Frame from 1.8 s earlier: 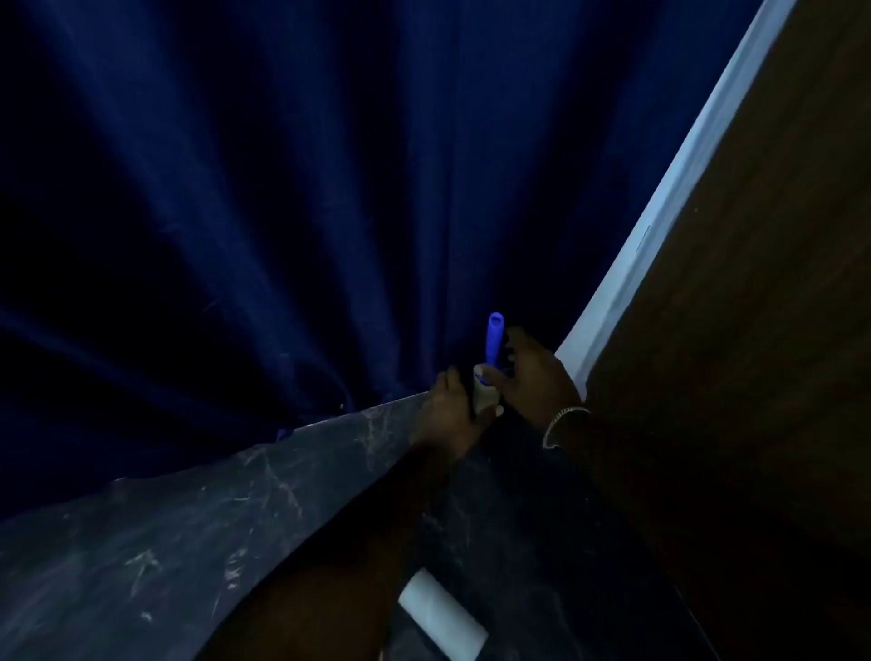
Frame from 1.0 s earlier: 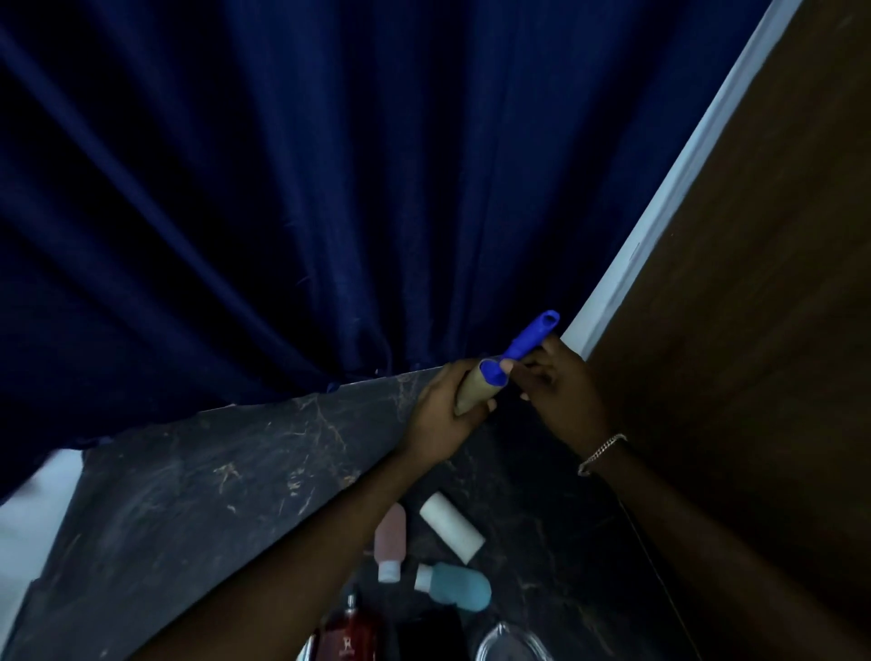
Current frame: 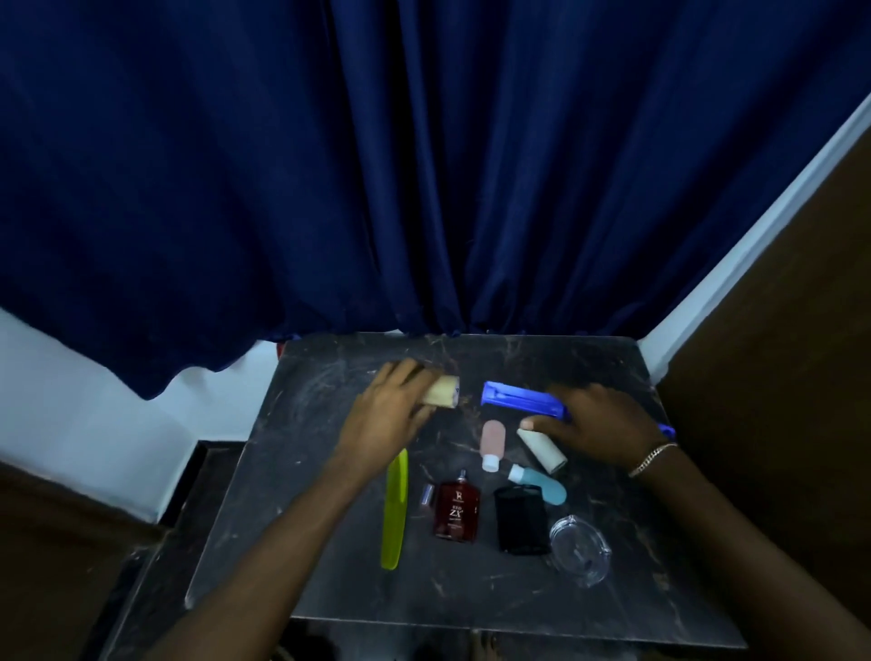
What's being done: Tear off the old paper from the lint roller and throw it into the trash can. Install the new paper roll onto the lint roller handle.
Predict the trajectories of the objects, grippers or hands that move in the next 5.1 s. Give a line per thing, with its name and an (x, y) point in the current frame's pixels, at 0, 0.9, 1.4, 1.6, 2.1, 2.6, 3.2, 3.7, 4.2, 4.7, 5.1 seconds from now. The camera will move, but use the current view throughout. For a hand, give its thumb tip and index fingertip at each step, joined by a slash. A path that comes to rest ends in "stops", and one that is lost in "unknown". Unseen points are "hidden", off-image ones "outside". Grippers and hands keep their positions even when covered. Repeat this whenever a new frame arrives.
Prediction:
blue lint roller handle: (547, 405) (278, 507) (135, 637) outside outside outside outside outside (357, 540) (552, 490) (643, 485)
old tan lint roll: (435, 391) (234, 509) outside outside outside outside outside outside outside hidden hidden
left hand: (431, 407)/(438, 368) (198, 541)/(177, 526) outside outside outside outside outside outside (289, 581)/(265, 507) (477, 516)/(461, 448) (557, 494)/(544, 437)
right hand: (524, 424)/(547, 401) (253, 505)/(270, 526) (97, 653)/(124, 656) outside outside outside outside outside (336, 561)/(348, 558) (533, 506)/(539, 505) (622, 498)/(629, 505)

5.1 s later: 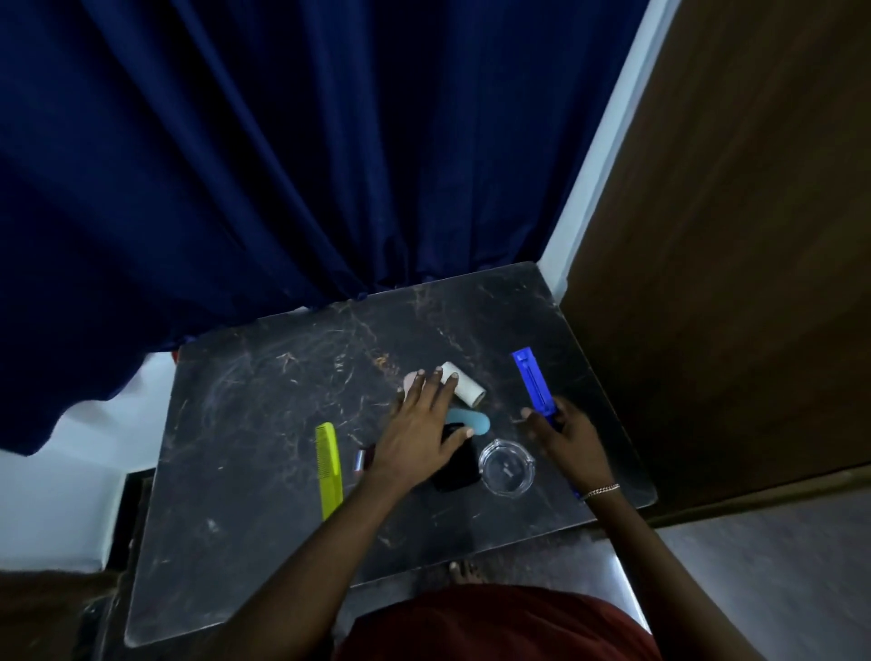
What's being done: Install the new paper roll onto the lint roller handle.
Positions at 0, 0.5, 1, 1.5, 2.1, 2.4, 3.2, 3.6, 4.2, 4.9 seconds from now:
blue lint roller handle: (540, 395) (555, 376) (558, 377) (520, 382) (471, 401) (452, 416) (439, 424) (495, 353) (529, 300) (501, 311)
new white lint roll: (464, 384) (468, 388) (474, 372) (452, 362) (436, 387) (422, 396) (413, 397) (473, 322) (518, 284) (490, 294)
left hand: (468, 425)/(449, 376) (465, 394)/(476, 366) (459, 379)/(479, 355) (437, 378)/(454, 342) (410, 406)/(436, 367) (388, 416)/(424, 382) (382, 415)/(411, 379) (410, 365)/(408, 313) (435, 340)/(409, 297) (422, 342)/(397, 302)
right hand: (524, 413)/(532, 417) (539, 387)/(544, 388) (543, 390)/(548, 389) (521, 401)/(526, 385) (464, 422)/(466, 369) (433, 440)/(432, 357) (451, 434)/(458, 450) (502, 363)/(499, 380) (535, 303)/(536, 315) (505, 314)/(509, 328)

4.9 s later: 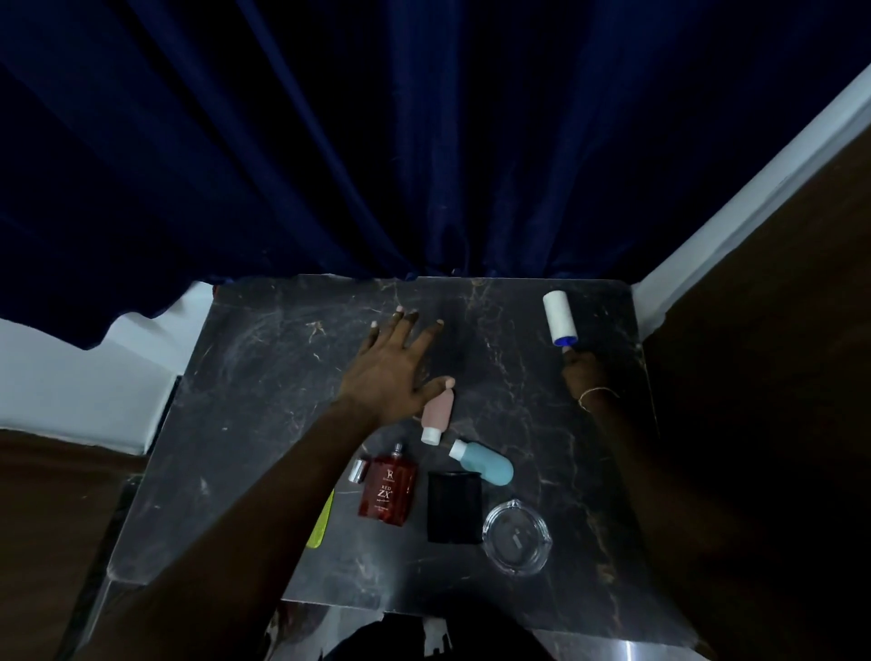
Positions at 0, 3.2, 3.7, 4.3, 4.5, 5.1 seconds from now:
blue lint roller handle: (566, 345) (557, 336) (478, 369) (557, 332) (523, 342) (489, 349)
new white lint roll: (559, 316) (545, 308) (457, 346) (544, 304) (507, 316) (463, 328)
left hand: (450, 377)/(435, 316) (413, 390)/(393, 342) (414, 396)/(396, 344) (397, 393)/(378, 342) (398, 396)/(380, 344) (450, 374)/(464, 317)
right hand: (569, 351)/(571, 366) (555, 350)/(562, 355) (484, 380)/(493, 386) (554, 340)/(564, 348) (525, 348)/(531, 357) (498, 354)/(505, 365)

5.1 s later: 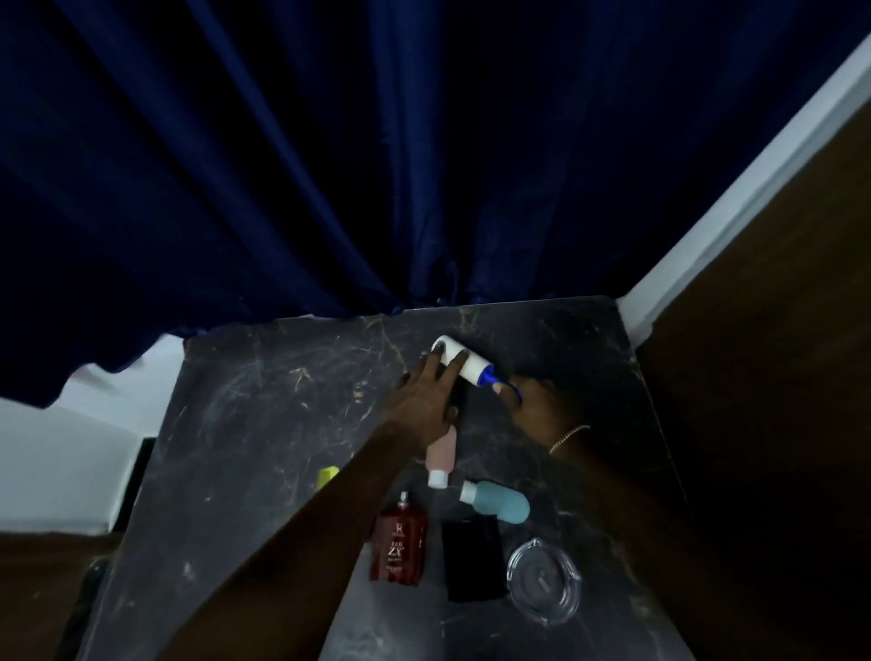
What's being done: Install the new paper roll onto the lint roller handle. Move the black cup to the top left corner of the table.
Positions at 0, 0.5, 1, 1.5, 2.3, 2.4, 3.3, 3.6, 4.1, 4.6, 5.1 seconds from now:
blue lint roller handle: (491, 379) (582, 304) (572, 292) stops
new white lint roll: (461, 360) (557, 328) (558, 322) stops
black mesh cup: (474, 557) (474, 557) (474, 557) (474, 557) (474, 557) (474, 557) (470, 544) (440, 518) (329, 477) (230, 425) (222, 367)
left hand: (453, 410)/(462, 349) (561, 339)/(554, 312) (570, 326)/(559, 307) (570, 329)/(545, 296) (485, 437)/(456, 366) (478, 474)/(444, 405) (472, 556)/(453, 538) (444, 556)/(428, 517) (318, 530)/(280, 477) (195, 466)/(173, 406) (194, 396)/(167, 349)
right hand: (501, 384)/(509, 394) (583, 305)/(592, 294) (576, 290)/(580, 274) (570, 296)/(588, 257) (519, 424)/(549, 345) (511, 458)/(538, 381) (481, 557)/(484, 543) (462, 551)/(453, 514) (325, 523)/(333, 461) (208, 461)/(223, 409) (202, 389)/(206, 353)

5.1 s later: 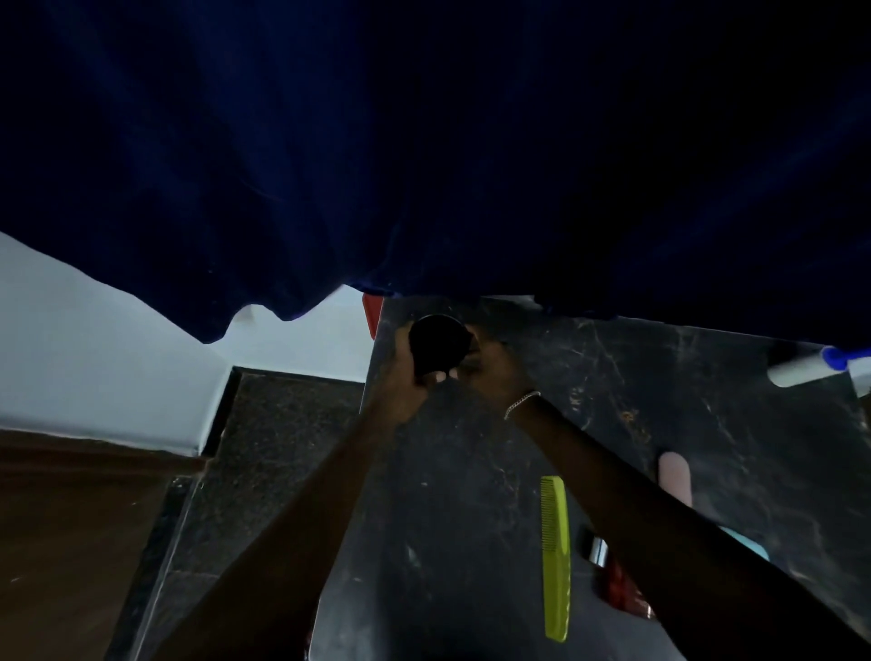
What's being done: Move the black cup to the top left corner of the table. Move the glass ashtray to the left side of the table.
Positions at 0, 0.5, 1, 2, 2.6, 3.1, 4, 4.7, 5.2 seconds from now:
black mesh cup: (440, 345) (432, 326) (424, 330) (429, 324) stops
clear glass ashtray: (781, 637) (781, 637) (781, 637) (781, 637) (781, 637) (788, 641) (789, 619) (641, 545) (499, 477)
left hand: (444, 381)/(415, 321) (441, 352)/(407, 291) (430, 367)/(397, 304) (613, 545)/(601, 476) (814, 650)/(801, 577) (806, 651)/(769, 595) (774, 622)/(785, 619) (619, 556)/(625, 547) (475, 495)/(478, 490)
right hand: (453, 374)/(453, 333) (448, 346)/(446, 311) (463, 363)/(471, 315) (644, 558)/(662, 486) (839, 653)/(861, 598) outside/(837, 634) (843, 645)/(828, 620) (691, 556)/(671, 530) (537, 479)/(523, 459)

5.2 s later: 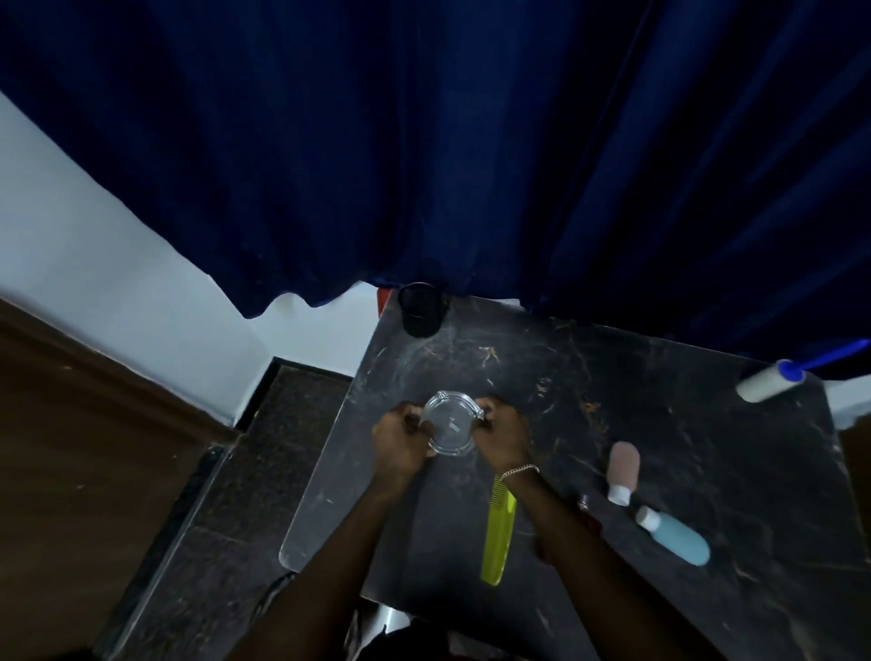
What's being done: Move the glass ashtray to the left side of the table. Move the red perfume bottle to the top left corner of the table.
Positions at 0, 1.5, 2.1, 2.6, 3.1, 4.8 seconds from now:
clear glass ashtray: (450, 423) (393, 376) stops
red perfume bottle: (582, 525) (582, 525) (582, 525) (582, 525) (575, 539) (492, 533)
left hand: (426, 430)/(429, 427) (379, 376)/(373, 379) (407, 419)/(404, 382) (520, 497)/(511, 464) (576, 549)/(550, 544) (509, 563)/(492, 526)
right hand: (479, 426)/(472, 411) (408, 372)/(417, 377) (436, 417)/(453, 388) (568, 521)/(575, 495) (591, 553)/(602, 542) (547, 506)/(542, 487)

